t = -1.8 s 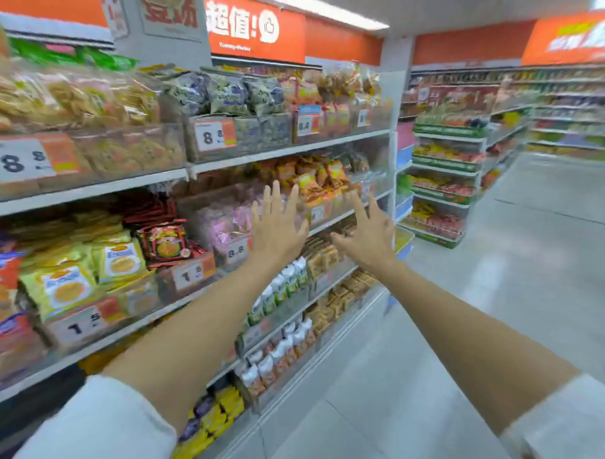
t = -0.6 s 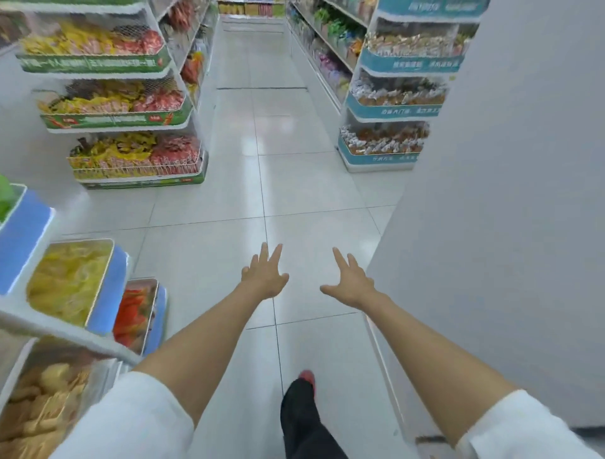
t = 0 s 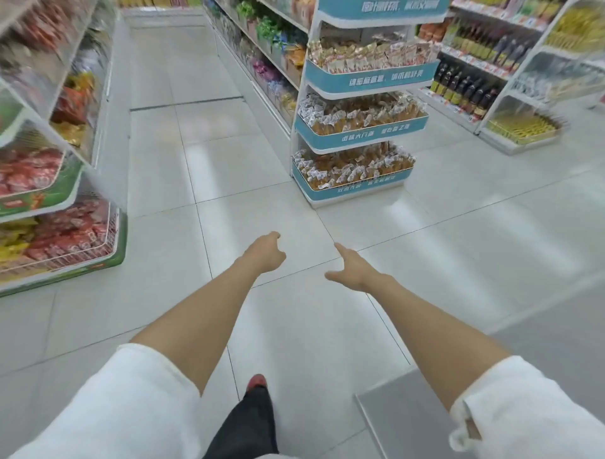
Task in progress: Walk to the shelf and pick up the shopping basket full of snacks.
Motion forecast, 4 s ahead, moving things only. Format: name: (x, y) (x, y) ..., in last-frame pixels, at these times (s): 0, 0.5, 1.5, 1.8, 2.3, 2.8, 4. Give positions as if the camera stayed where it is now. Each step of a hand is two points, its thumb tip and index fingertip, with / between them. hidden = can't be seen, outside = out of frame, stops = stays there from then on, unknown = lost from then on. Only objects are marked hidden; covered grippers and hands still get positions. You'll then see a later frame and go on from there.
left hand: (280, 254)/(275, 235) (376, 143)/(375, 147) outside outside outside outside outside
right hand: (325, 276)/(336, 242) (402, 153)/(413, 145) outside outside outside outside outside

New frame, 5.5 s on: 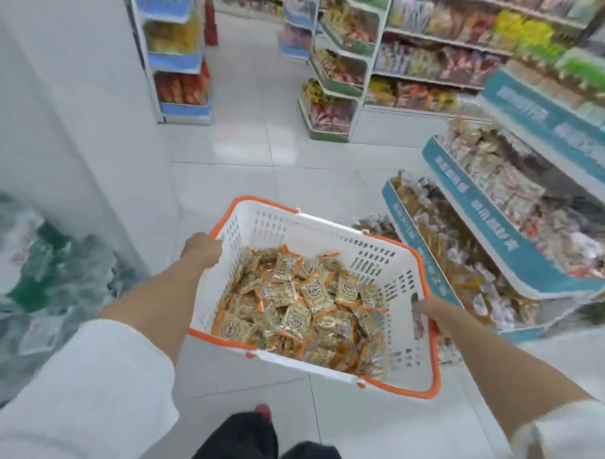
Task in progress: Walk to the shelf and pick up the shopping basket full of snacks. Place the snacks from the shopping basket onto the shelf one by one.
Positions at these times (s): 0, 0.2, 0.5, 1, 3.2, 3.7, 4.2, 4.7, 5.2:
white shopping basket with orange rim: (317, 295) (287, 221) (262, 152) (220, 82) outside outside outside outside outside
left hand: (221, 238)/(216, 256) (206, 177)/(201, 191) (188, 122)/(189, 129) (162, 67)/(162, 70) unknown
right hand: (413, 310)/(416, 312) (364, 229)/(369, 233) (322, 151)/(326, 153) (265, 78)/(269, 80) outside outside/(1, 88) (5, 109)/(13, 112) outside outside

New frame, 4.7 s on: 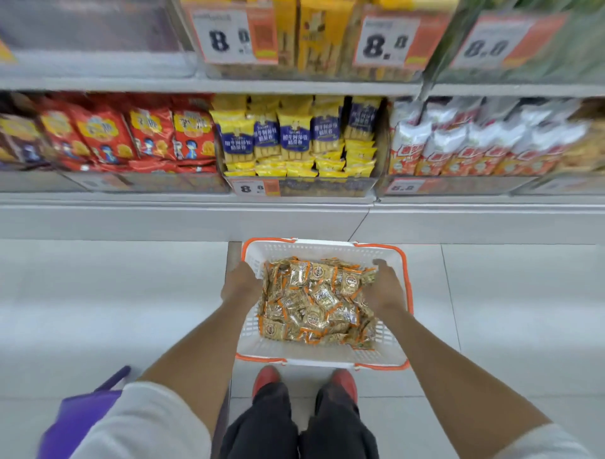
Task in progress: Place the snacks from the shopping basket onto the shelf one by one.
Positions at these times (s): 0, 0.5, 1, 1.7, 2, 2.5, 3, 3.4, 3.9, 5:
white shopping basket with orange rim: (323, 303) (323, 303) (316, 297) (334, 314) (321, 313) (296, 313) stops
gold snack packet with orange ends: hidden hidden hidden hidden (283, 267) (295, 267) (275, 236) (137, 150) outside outside
left hand: (254, 281)/(248, 273) (259, 250)/(257, 257) (246, 233)/(246, 235) (269, 249)/(272, 254) unknown
right hand: (370, 289)/(374, 263) (353, 285)/(354, 266) (307, 280)/(314, 271) (277, 274)/(278, 281) (294, 266)/(294, 263) (314, 262)/(305, 267) (267, 246)/(277, 238) (147, 165)/(141, 158) (12, 29)/(29, 12) outside

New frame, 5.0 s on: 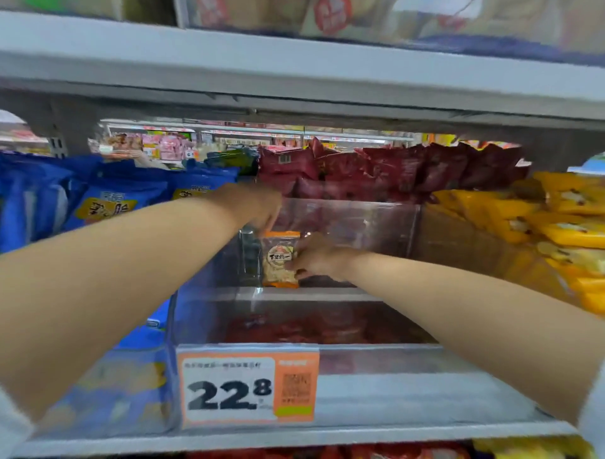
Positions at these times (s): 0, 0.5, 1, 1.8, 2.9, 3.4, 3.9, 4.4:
gold snack packet with orange ends: (280, 258) (267, 254) (263, 253) hidden hidden hidden hidden (256, 254)
gold snack packet with orange ends: hidden hidden hidden hidden hidden outside outside (572, 458)
right hand: (285, 269)/(290, 265) (282, 265)/(282, 260) (280, 261)/(282, 259) (445, 257)/(444, 248) outside outside outside outside/(566, 404)

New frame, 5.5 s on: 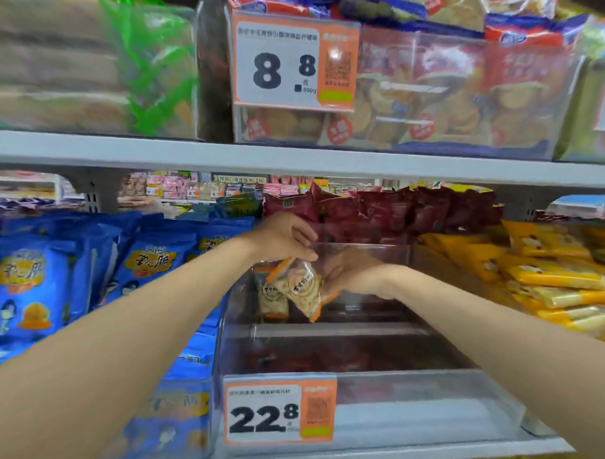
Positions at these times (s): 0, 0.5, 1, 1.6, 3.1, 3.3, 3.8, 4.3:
gold snack packet with orange ends: (302, 286) (276, 296) (271, 295) (280, 302) stops
left hand: (317, 261)/(317, 242) (269, 269)/(275, 268) (278, 255)/(274, 256) (317, 261)/(312, 259) outside outside outside outside
right hand: (319, 296)/(323, 290) (282, 313)/(280, 301) (279, 317)/(281, 307) (346, 285)/(339, 286) outside outside outside outside

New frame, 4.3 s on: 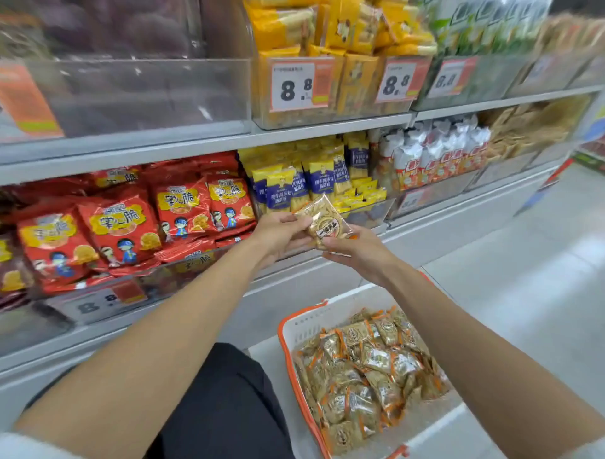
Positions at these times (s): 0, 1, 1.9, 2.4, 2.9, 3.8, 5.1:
gold snack packet with orange ends: (326, 222) (114, 2) (28, 64) (21, 63) (24, 56) (24, 56) hidden
left hand: (311, 223)/(309, 222) outside outside/(2, 25) outside outside (238, 122)/(231, 117) (310, 340)/(312, 343)
right hand: (322, 243)/(321, 231) outside (51, 100)/(59, 87) (63, 100)/(45, 84) (70, 97)/(71, 99) (277, 141)/(278, 134) (353, 411)/(351, 409)

